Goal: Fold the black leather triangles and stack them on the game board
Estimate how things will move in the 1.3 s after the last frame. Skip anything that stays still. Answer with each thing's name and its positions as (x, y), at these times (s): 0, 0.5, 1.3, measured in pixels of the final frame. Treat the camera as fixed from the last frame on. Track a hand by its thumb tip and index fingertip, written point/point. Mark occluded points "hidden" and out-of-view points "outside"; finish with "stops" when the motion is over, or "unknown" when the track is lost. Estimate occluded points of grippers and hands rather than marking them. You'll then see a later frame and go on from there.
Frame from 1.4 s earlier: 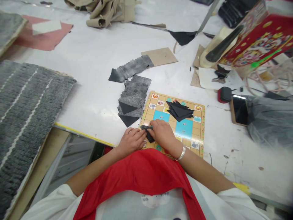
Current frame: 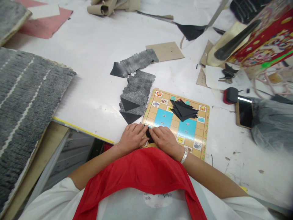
black leather triangle: (149, 134) (149, 134) (154, 137)
left hand: (148, 138)/(147, 126) (148, 139)/(145, 127) (152, 140)/(153, 129)
right hand: (151, 136)/(150, 131) (151, 136)/(150, 132) (163, 141)/(158, 135)

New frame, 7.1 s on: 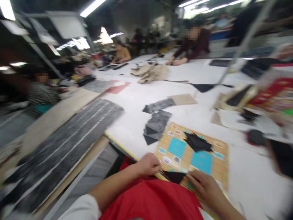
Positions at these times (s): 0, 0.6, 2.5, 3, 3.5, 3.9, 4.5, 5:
black leather triangle: (175, 177) (203, 145) hidden (202, 140) stops
black leather triangle: (149, 130) (149, 130) (152, 128) (149, 131) (127, 125) (152, 152) (178, 157) (174, 158)
left hand: (157, 167)/(154, 165) (160, 160)/(161, 162) (153, 131)/(155, 123) (147, 129)/(148, 128) (125, 125)/(125, 124) (153, 149)/(151, 151) (171, 168)/(173, 161) (169, 166)/(172, 160)
right hand: (187, 176)/(185, 180) (215, 149)/(216, 145) unknown

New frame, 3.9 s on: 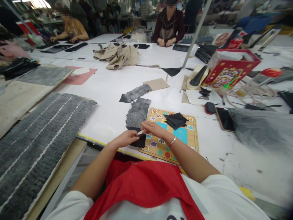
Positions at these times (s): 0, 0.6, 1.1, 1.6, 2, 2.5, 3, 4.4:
black leather triangle: (139, 141) (162, 138) (159, 140) (159, 140) (159, 141) (159, 143) (159, 143) (163, 143)
left hand: (139, 138)/(137, 140) (158, 149)/(159, 143) (157, 149)/(157, 142) (157, 148)/(157, 141) (155, 142)/(155, 134) (156, 143)/(156, 136) (156, 143)/(154, 136) (165, 154)/(162, 138)
right hand: (141, 126)/(139, 127) (166, 141)/(167, 137) (158, 137)/(160, 135) (160, 137)/(158, 136) (160, 139)/(157, 137) (160, 141)/(157, 138) (160, 141)/(157, 138) (172, 147)/(168, 143)

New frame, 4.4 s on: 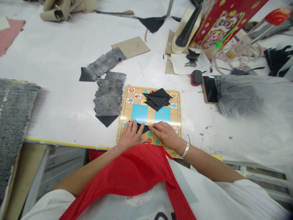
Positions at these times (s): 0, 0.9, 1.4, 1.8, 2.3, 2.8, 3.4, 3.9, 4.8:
black leather triangle: (143, 128) (141, 127) (141, 127) (139, 128) (139, 126) (140, 124) (146, 125) (159, 103) (154, 111)
left hand: (147, 140)/(142, 123) (149, 141)/(149, 125) (149, 141)/(149, 126) (137, 138)/(131, 121) (149, 142)/(148, 128) (140, 132)/(146, 125) (146, 122)/(145, 125) (155, 103)/(157, 98) (123, 123)/(125, 120)
right hand: (153, 132)/(149, 128) (157, 133)/(151, 128) (155, 135)/(150, 128) (155, 137)/(150, 129) (151, 125)/(152, 125) (146, 121)/(150, 127) (150, 120)/(151, 122) (168, 93)/(170, 99) (163, 105)/(160, 95)

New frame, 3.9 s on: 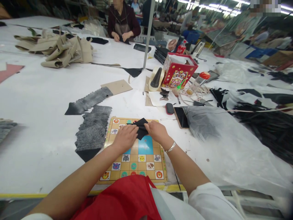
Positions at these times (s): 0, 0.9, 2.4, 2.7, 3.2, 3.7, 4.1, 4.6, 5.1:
black leather triangle: (140, 131) (136, 140) stops
black leather triangle: (87, 155) (87, 155) (112, 159) (113, 159) (112, 160) (111, 160) (112, 161) (113, 161) (114, 162)
left hand: (136, 133)/(137, 128) (104, 157)/(106, 153) (108, 171)/(110, 163) (107, 167)/(111, 161) (107, 166)/(107, 160) (105, 164)/(103, 156) (106, 164)/(105, 153) (107, 165)/(108, 153) (112, 166)/(112, 154)
right hand: (146, 124)/(149, 128) (142, 135)/(139, 126) (111, 161)/(114, 158) (112, 158)/(115, 156) (111, 156)/(112, 154) (113, 158)/(108, 153) (112, 159)/(107, 154) (111, 160)/(109, 156) (121, 165)/(117, 160)

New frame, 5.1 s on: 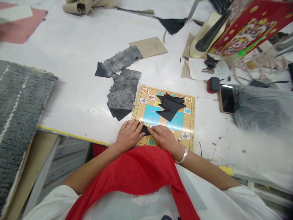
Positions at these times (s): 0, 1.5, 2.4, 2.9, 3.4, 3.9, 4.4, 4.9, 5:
black leather triangle: (144, 130) (144, 130) (146, 132) (171, 103) (169, 105) stops
black leather triangle: (121, 114) (121, 114) (121, 114) (121, 114) (117, 113) (141, 128) (142, 130) stops
left hand: (143, 133)/(143, 123) (149, 144)/(152, 131) (150, 144)/(149, 129) (118, 122)/(118, 117) (113, 120)/(114, 117) (118, 121)/(118, 116) (138, 137)/(140, 131) (139, 137)/(139, 130) (138, 136)/(138, 129)
right hand: (152, 134)/(147, 129) (160, 139)/(155, 132) (159, 134)/(157, 131) (176, 109)/(175, 110) (120, 111)/(122, 113) (145, 137)/(146, 137) (142, 127)/(145, 124) (143, 129)/(140, 125) (144, 130)/(140, 125)

